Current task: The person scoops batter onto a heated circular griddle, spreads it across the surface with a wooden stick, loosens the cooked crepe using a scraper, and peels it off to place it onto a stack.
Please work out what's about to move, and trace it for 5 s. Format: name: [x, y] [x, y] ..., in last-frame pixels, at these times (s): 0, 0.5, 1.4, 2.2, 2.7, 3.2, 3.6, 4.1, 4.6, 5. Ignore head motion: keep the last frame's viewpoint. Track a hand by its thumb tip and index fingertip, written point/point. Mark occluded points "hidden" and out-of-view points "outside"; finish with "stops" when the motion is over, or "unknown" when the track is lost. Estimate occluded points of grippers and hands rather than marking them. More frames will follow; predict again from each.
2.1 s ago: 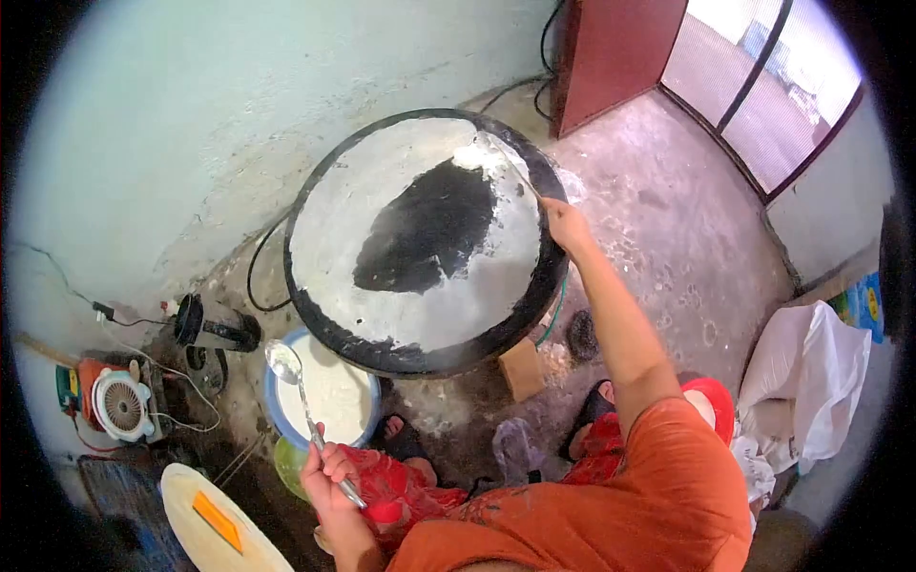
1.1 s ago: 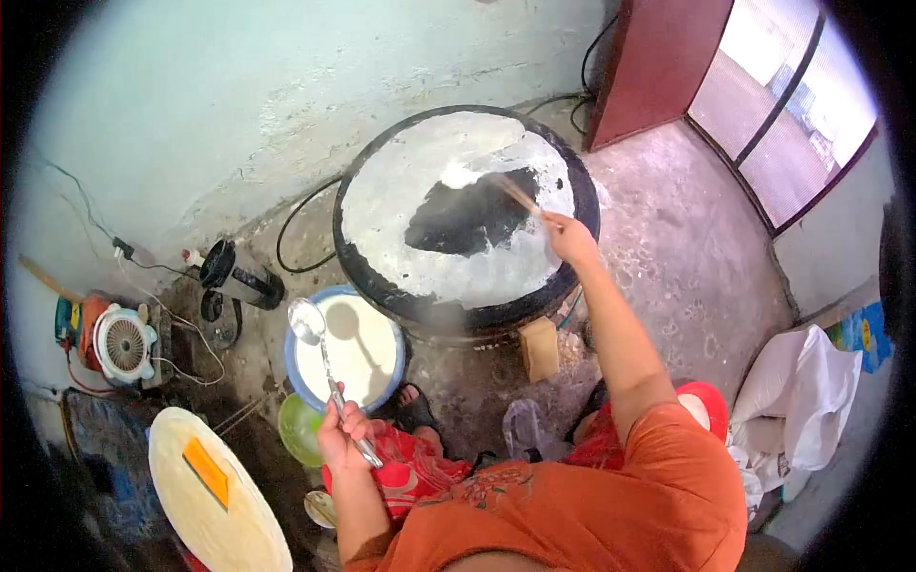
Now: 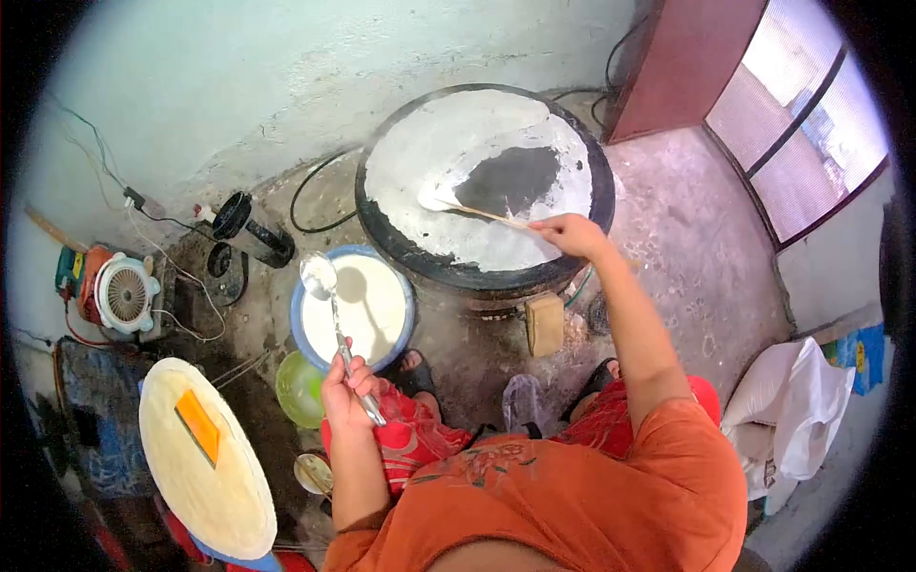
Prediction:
long wooden spreading stick: [495, 217] [502, 206] [540, 199] [579, 209] [594, 189] [556, 216] [539, 231] [505, 248] [508, 253] [541, 244]
metal ladle: [339, 332] [340, 332] [345, 329] [348, 325] [356, 324] [357, 327] [350, 333] stops
left hand: [336, 355]/[346, 340] [336, 357]/[347, 341] [340, 352]/[353, 337] [344, 351]/[359, 335] [349, 347]/[362, 334] [349, 351]/[365, 338] [345, 355]/[360, 342] [340, 359]/[353, 347] stops
right hand: [545, 236]/[536, 228] [534, 250]/[524, 227] [560, 251]/[559, 231] [596, 258]/[602, 246] [609, 230]/[604, 220] [579, 248]/[575, 240] [560, 265]/[556, 254] [542, 274]/[537, 264] [540, 305]/[532, 280] [567, 302]/[564, 275]

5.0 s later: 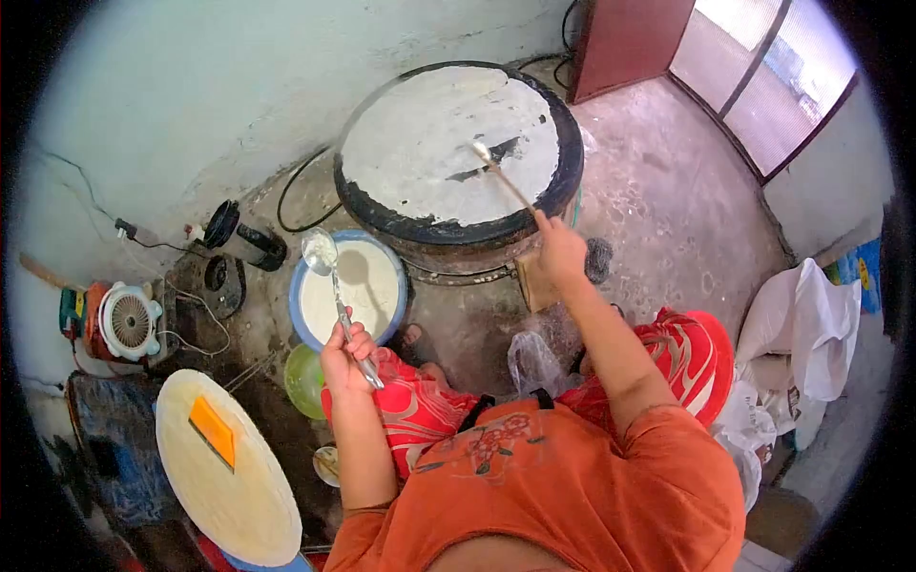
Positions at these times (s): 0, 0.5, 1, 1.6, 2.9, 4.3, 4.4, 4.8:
long wooden spreading stick: [512, 187] [551, 181] [547, 197] [523, 215] [503, 194] [494, 173] [487, 178] [460, 205]
metal ladle: [339, 302] [340, 300] [343, 299] [363, 293] [407, 231] [339, 316] stops
left hand: [335, 323]/[345, 310] [335, 322]/[350, 309] [339, 321]/[350, 308] [351, 315]/[363, 302] [389, 246]/[415, 228] [332, 238]/[341, 224] [363, 221]/[372, 210] [405, 228]/[417, 220]
right hand: [548, 239]/[540, 214] [572, 240]/[575, 216] [587, 229]/[580, 221] [550, 249]/[548, 240] [526, 236]/[518, 227] [523, 225]/[518, 210] [513, 231]/[510, 214] [513, 249]/[503, 234]

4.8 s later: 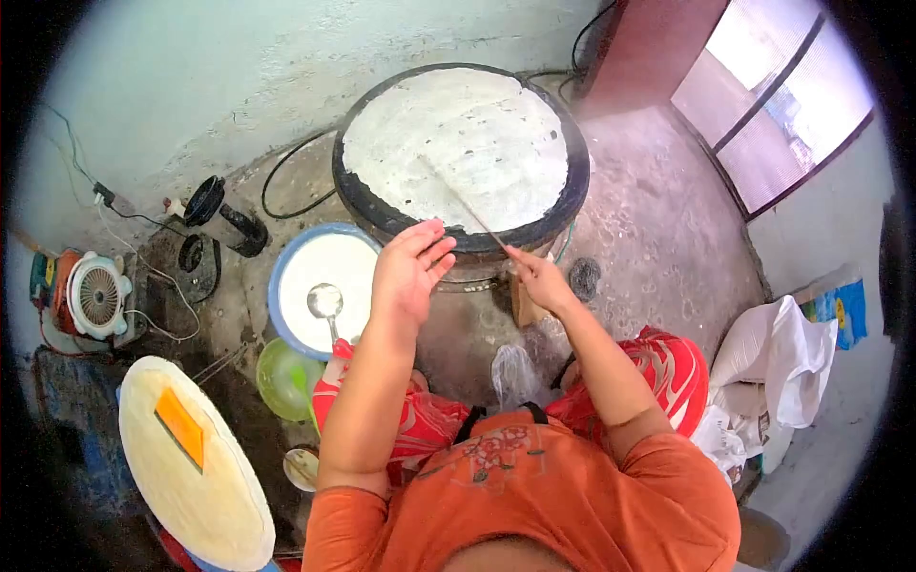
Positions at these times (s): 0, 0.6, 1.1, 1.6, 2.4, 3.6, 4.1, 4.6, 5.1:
long wooden spreading stick: [471, 212] [506, 184] [490, 152] [534, 166] [503, 163] [428, 114] [406, 143] [365, 282] [367, 289]
left hand: [426, 230]/[436, 223] [426, 231]/[439, 223] [433, 230]/[444, 222] [441, 231]/[452, 223] [456, 232]/[467, 224] [435, 228]/[452, 221] [433, 229]/[449, 220] [405, 226]/[419, 214] [186, 364]/[173, 357]
right hand: [521, 262]/[511, 246] [520, 220]/[519, 197] [502, 189]/[499, 175] [544, 188]/[541, 176] [523, 182]/[516, 170] [432, 134]/[428, 141] [422, 164]/[416, 159] [389, 328]/[382, 319] [494, 364]/[490, 360]

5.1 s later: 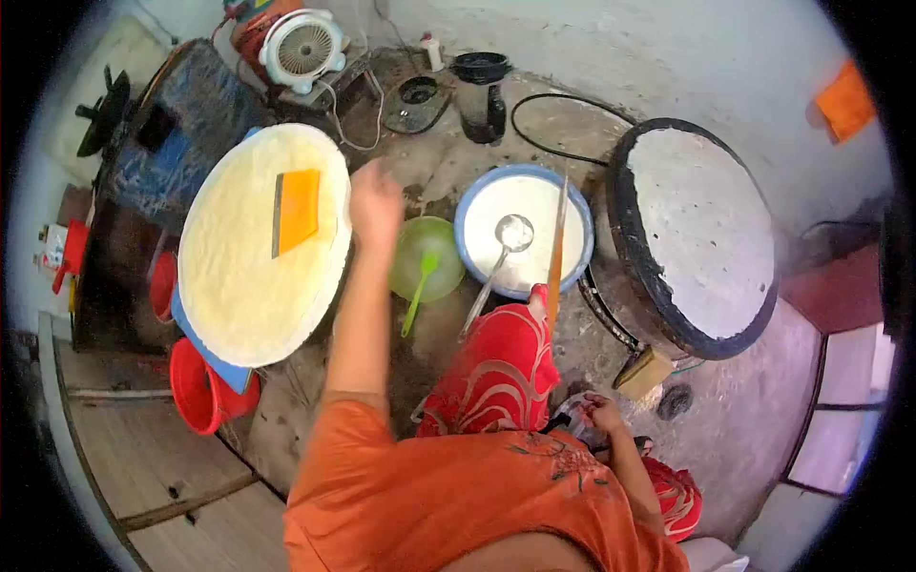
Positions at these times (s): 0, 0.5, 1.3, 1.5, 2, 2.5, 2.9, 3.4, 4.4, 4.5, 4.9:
orange scraper: [296, 212] [302, 193] [748, 337] [770, 347] [786, 247] [735, 135] [636, 145] [706, 298] [710, 350] [708, 350] [685, 352]
large thin crepe: [700, 232] [700, 232] [700, 232] [700, 232] [700, 232] [700, 232] [700, 232] [700, 232] [715, 223] [721, 220] [736, 229]
left hand: [386, 176]/[377, 160] [304, 223]/[295, 228] [570, 327]/[583, 285] [550, 327]/[541, 291] [620, 275]/[599, 247] [622, 250]/[597, 232] [625, 253]/[604, 236] [566, 307]/[554, 283] [701, 285]/[703, 282] [713, 272]/[710, 273] [731, 287]/[740, 286]
right hand: [585, 402]/[583, 395] [579, 391]/[579, 383] [747, 346]/[761, 344] [770, 350]/[785, 352] [794, 257]/[804, 258] [749, 148]/[751, 131] [644, 138]/[629, 124] [707, 314]/[714, 294] [704, 359]/[715, 357] [701, 361]/[713, 358] [681, 369]/[698, 355]

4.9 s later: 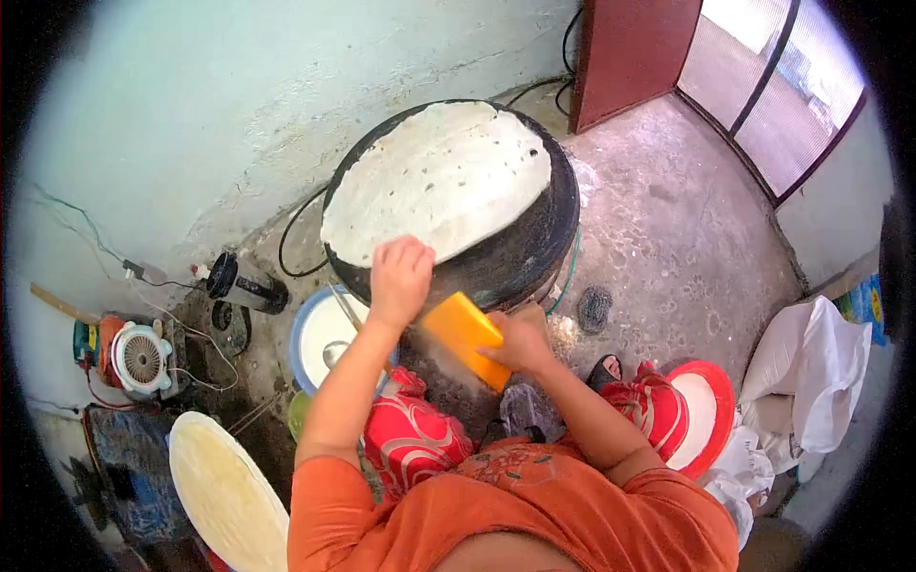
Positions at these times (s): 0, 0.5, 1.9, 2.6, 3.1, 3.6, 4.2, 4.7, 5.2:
long wooden spreading stick: [348, 310] [348, 310] [348, 310] [348, 310] [348, 310] [348, 310] [378, 327] [351, 341] [312, 395]
orange scraper: [462, 340] [457, 339] [226, 485] [305, 353] [235, 449] [221, 491] stops
large thin crepe: [437, 180] [432, 214] [178, 496] [241, 499] stops
left hand: [426, 263]/[431, 253] [363, 291]/[359, 294] outside/[163, 567] [279, 568]/[273, 563] [259, 481]/[256, 468] [229, 499]/[230, 498] unknown
right hand: [487, 345]/[496, 315] [495, 333]/[477, 320] [176, 465]/[165, 461] [266, 336]/[270, 329] [230, 445]/[232, 440] [323, 384]/[326, 378] [423, 347]/[428, 341] [388, 363]/[393, 362] [352, 390]/[331, 377]

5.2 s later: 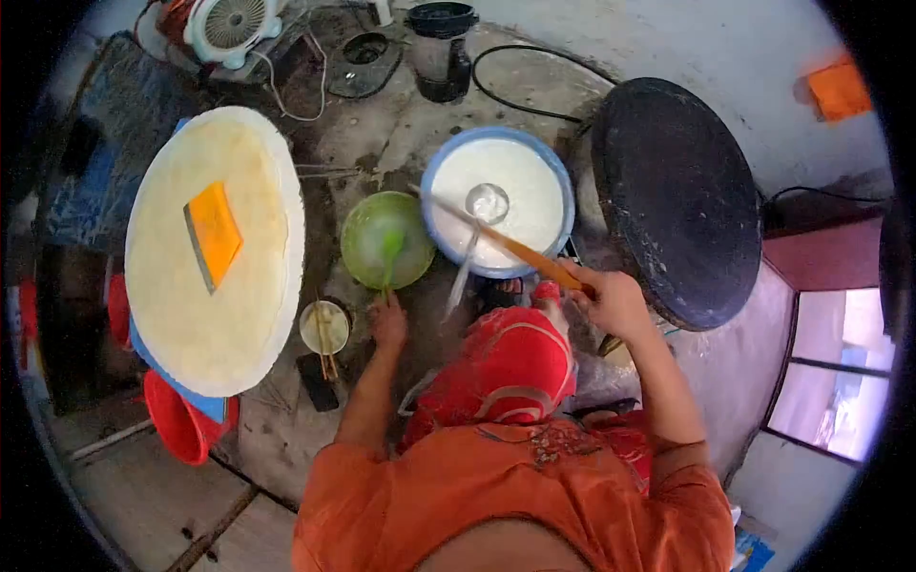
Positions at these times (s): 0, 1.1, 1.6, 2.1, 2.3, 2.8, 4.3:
long wooden spreading stick: [515, 249] [412, 243] [407, 241] [422, 258] [454, 245] [642, 271] [705, 309]
metal ladle: [472, 246] [472, 246] [472, 246] [472, 246] [472, 246] [469, 245] [489, 261]
left hand: [398, 309]/[384, 288] [382, 301]/[384, 306] [370, 311]/[364, 307] [386, 300]/[388, 304] [398, 297]/[393, 300] [474, 262]/[480, 271] [492, 283]/[491, 291]
right hand: [581, 293]/[569, 259] [472, 251]/[468, 244] [486, 258]/[463, 248] [482, 271]/[476, 264] [530, 274]/[519, 255] [658, 346]/[657, 324] [672, 387]/[679, 364]

